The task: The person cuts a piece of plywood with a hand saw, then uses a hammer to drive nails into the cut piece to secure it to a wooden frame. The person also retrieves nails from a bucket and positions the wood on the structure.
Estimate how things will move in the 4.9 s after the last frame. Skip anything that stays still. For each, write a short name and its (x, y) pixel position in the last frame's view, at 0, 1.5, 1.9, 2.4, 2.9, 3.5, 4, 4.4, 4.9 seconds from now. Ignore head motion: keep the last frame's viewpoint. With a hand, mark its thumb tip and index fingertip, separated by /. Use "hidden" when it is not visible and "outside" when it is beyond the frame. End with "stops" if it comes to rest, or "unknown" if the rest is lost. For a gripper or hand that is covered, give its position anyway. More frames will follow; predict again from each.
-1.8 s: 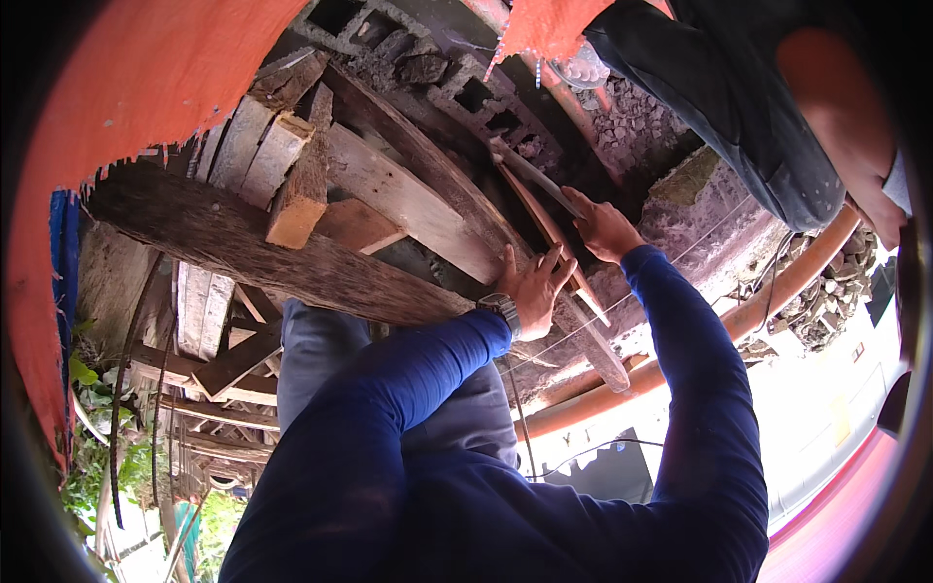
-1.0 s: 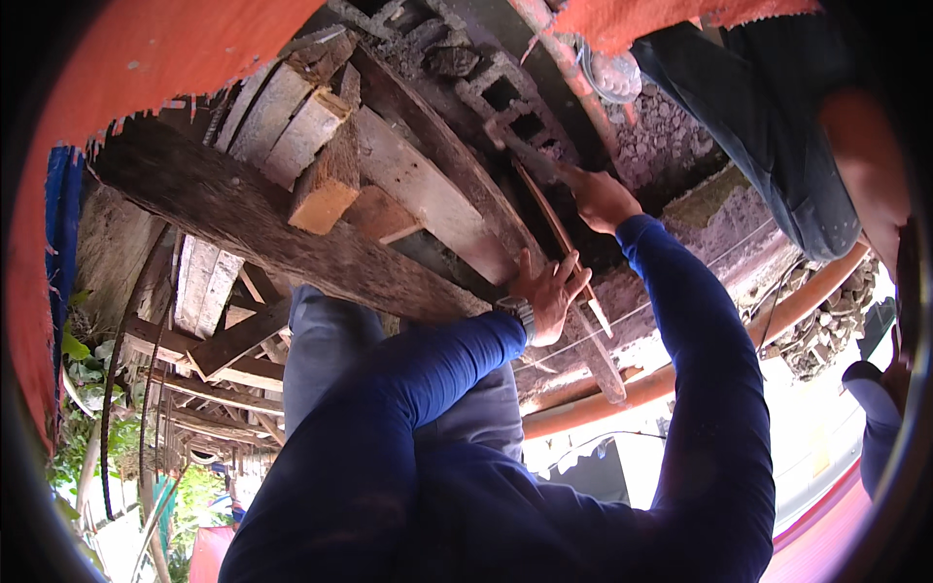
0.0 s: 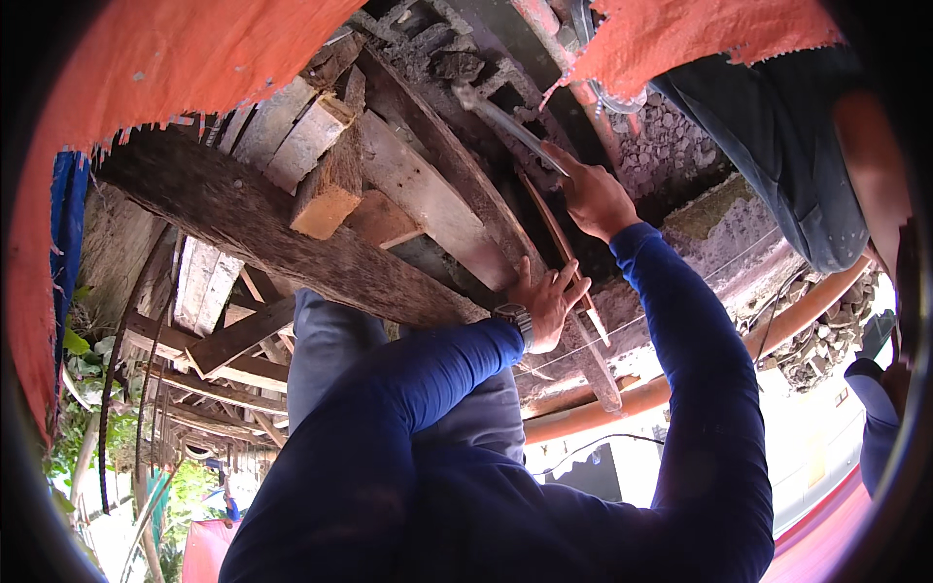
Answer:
steel claw hammer: (510, 127) (498, 420) (468, 419) (508, 471) (466, 541) (423, 458) (429, 439) stops
hand saw with blue and white handle: hidden (475, 481) (475, 481) (475, 481) (475, 481) (475, 481) (478, 480) (478, 473) (542, 474)
left hand: (554, 327)/(584, 280) (576, 281)/(571, 254) (581, 265)/(577, 237) (588, 247)/(598, 223) (459, 205)/(465, 169) (441, 475)/(441, 462) (464, 465)/(474, 451) (468, 457)/(469, 452) (545, 461)/(542, 457)
right hand: (576, 197)/(550, 157) (465, 470)/(476, 450) (434, 465)/(441, 442) (442, 510)/(452, 489) (451, 543)/(440, 544) (415, 455)/(409, 454) (417, 435)/(412, 436) stops

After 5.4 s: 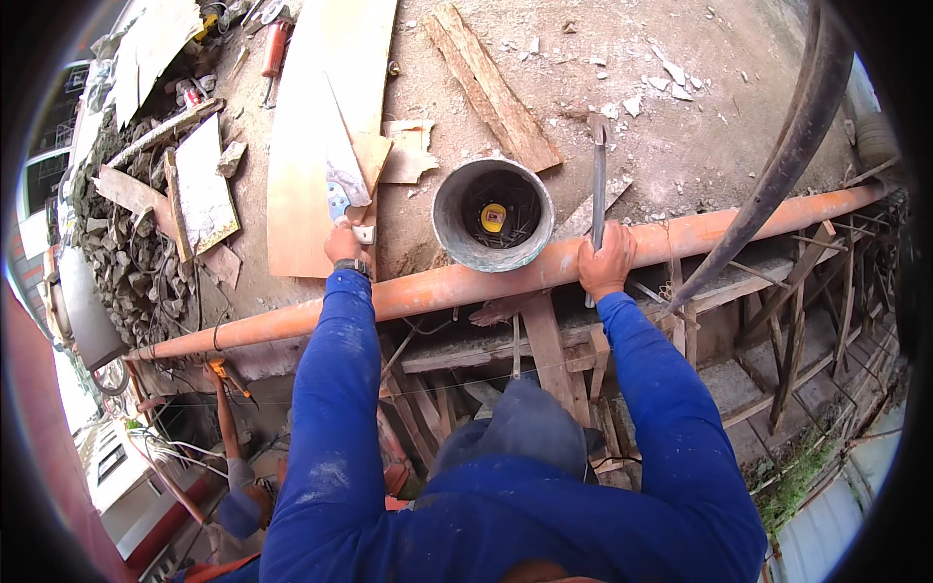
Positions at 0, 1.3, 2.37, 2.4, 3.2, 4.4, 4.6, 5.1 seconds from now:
steel claw hammer: (598, 189) (606, 190) (609, 195) (610, 194) (610, 189) (611, 193) stops
yellow tape measure: (493, 217) (522, 227) (317, 210) stops
left hand: (344, 220)/(345, 218) (508, 233)/(506, 212) (432, 221)/(437, 200) (466, 233)/(475, 213) (486, 237)/(480, 234) (471, 251)/(467, 250) (485, 230)/(487, 224) (476, 236)/(471, 237)

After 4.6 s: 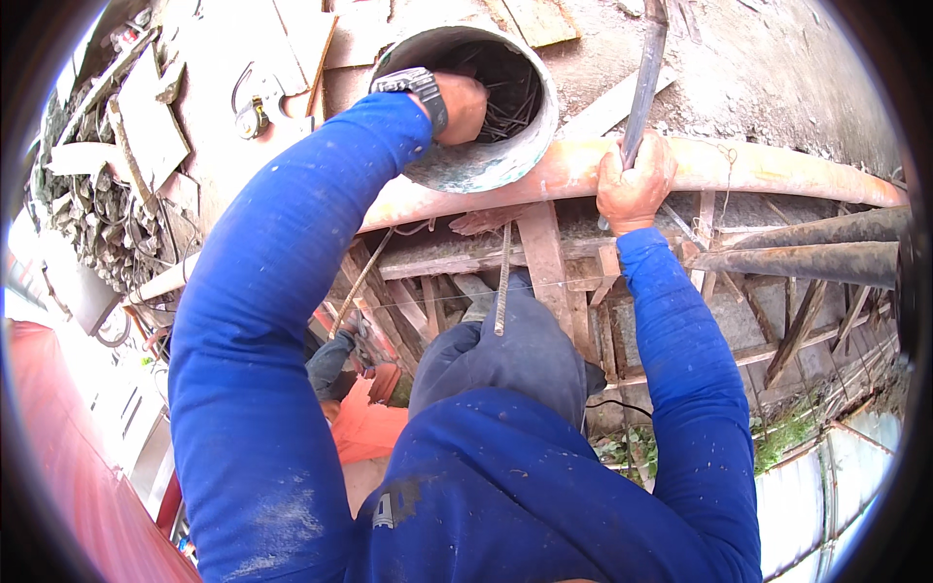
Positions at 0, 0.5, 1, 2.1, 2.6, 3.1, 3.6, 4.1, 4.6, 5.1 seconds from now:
steel claw hammer: (644, 87) (651, 93) (655, 89) (655, 90) (652, 87) (661, 84) (262, 190) (290, 301) (293, 312) (301, 305)
dark steel nail: hidden hidden hidden hidden (369, 114) (239, 332) (306, 339) (354, 312) (353, 294) (353, 277)
left hand: (464, 120)/(469, 110) (451, 129)/(446, 128) (491, 129)/(502, 134) (501, 90)/(493, 87) (377, 148)/(368, 148) (242, 338)/(245, 326) (306, 338)/(306, 336) (355, 312)/(357, 309) (342, 302)/(348, 301) (356, 276)/(357, 273)
right hand: (611, 151)/(629, 136) (613, 149)/(630, 139) (617, 149)/(631, 140) (617, 146)/(629, 139) (613, 148)/(631, 141) (639, 127)/(648, 124) (397, 303)/(383, 293) (301, 342)/(295, 332) (298, 343)/(298, 331) (302, 319)/(296, 303)

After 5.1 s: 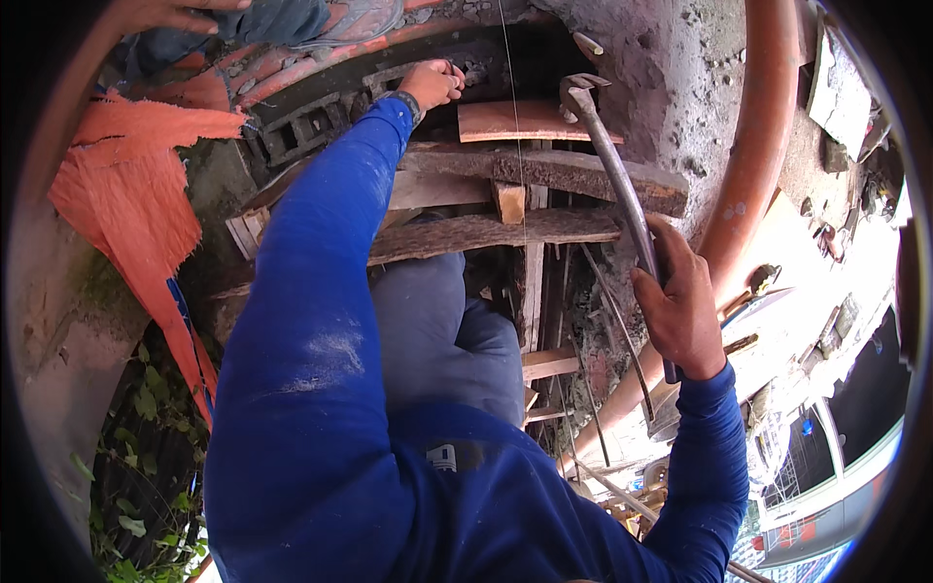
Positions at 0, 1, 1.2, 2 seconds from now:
steel claw hammer: (620, 187) (554, 86) (538, 75) (529, 64)
left hand: (457, 79)/(461, 81) (504, 100)/(502, 103) stops
right hand: (645, 275)/(648, 221) (588, 121)/(575, 85) (563, 108)/(552, 75) (542, 80)/(536, 54)

